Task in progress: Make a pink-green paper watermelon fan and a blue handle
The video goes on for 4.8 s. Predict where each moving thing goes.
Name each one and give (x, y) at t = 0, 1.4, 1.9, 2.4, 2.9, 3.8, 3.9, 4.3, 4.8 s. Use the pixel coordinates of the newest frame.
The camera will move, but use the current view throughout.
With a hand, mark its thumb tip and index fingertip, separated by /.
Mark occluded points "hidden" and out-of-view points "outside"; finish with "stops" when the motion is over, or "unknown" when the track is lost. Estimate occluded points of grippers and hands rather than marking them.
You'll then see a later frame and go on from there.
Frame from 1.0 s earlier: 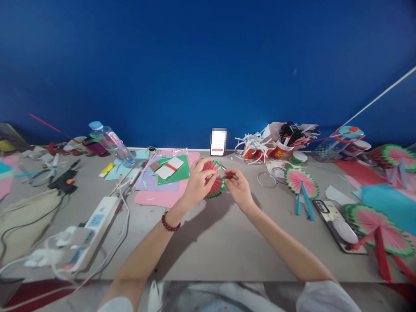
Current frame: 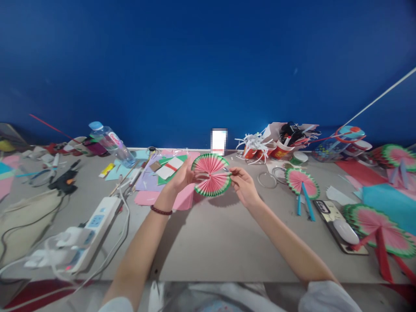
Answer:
pink-green pleated paper watermelon fan: (211, 174) (214, 166) (213, 164) (214, 165) (216, 167) (212, 164) (210, 162) (207, 161) (209, 165)
left hand: (192, 156)/(205, 167) (222, 178)/(221, 175) (220, 176)/(217, 175) (222, 177)/(219, 175) (223, 179)/(221, 179) (220, 176)/(216, 173) (219, 174)/(214, 172) (216, 173)/(211, 171) (219, 177)/(215, 175)
right hand: (231, 176)/(231, 170) (224, 176)/(223, 175) (224, 179)/(223, 173) (226, 179)/(222, 177) (227, 180)/(223, 181) (238, 169)/(236, 169) (242, 167)/(241, 168) (244, 168)/(244, 171) (227, 180)/(222, 180)

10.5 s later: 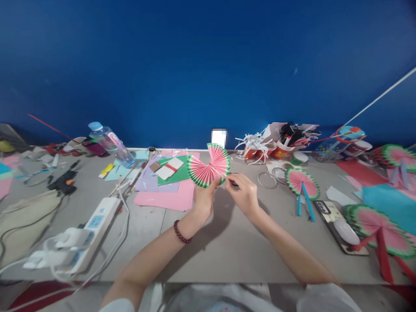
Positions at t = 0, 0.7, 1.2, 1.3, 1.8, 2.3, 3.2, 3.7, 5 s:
left hand: (222, 177)/(216, 178) (221, 176)/(216, 175) (221, 177)/(216, 177) (221, 177)/(216, 177) (222, 177)/(217, 178) (221, 177)/(214, 173) (224, 179)/(217, 173) (221, 177)/(213, 170) (221, 176)/(216, 177)

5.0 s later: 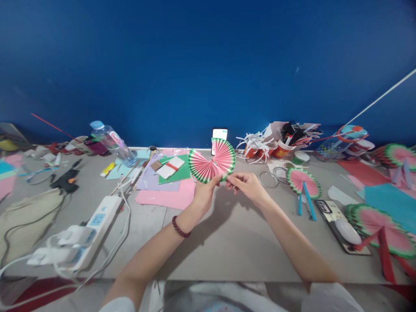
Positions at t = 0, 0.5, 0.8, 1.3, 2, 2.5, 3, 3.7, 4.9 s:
right hand: (228, 177)/(225, 182) (228, 178)/(229, 179) (237, 174)/(234, 173) (230, 178)/(224, 174) (225, 186)/(218, 172) (228, 178)/(222, 174) (226, 185)/(219, 173) (234, 175)/(229, 172) (229, 183)/(222, 178)

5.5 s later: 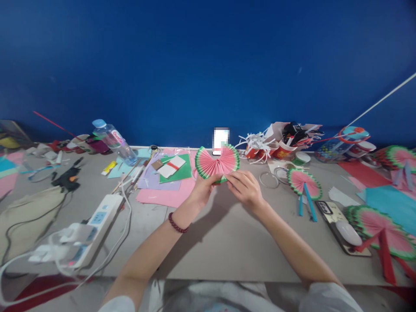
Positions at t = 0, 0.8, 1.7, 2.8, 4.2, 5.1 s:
pink-green pleated paper watermelon fan: (217, 163) (224, 160) (221, 178) (219, 178) stops
left hand: (224, 174)/(219, 172) (204, 172)/(217, 166) (224, 177)/(220, 173) stops
right hand: (230, 182)/(223, 177) (247, 168)/(241, 165) (238, 168)/(235, 165) (237, 169)/(237, 164) (235, 173)/(235, 175) (234, 172)/(234, 173)

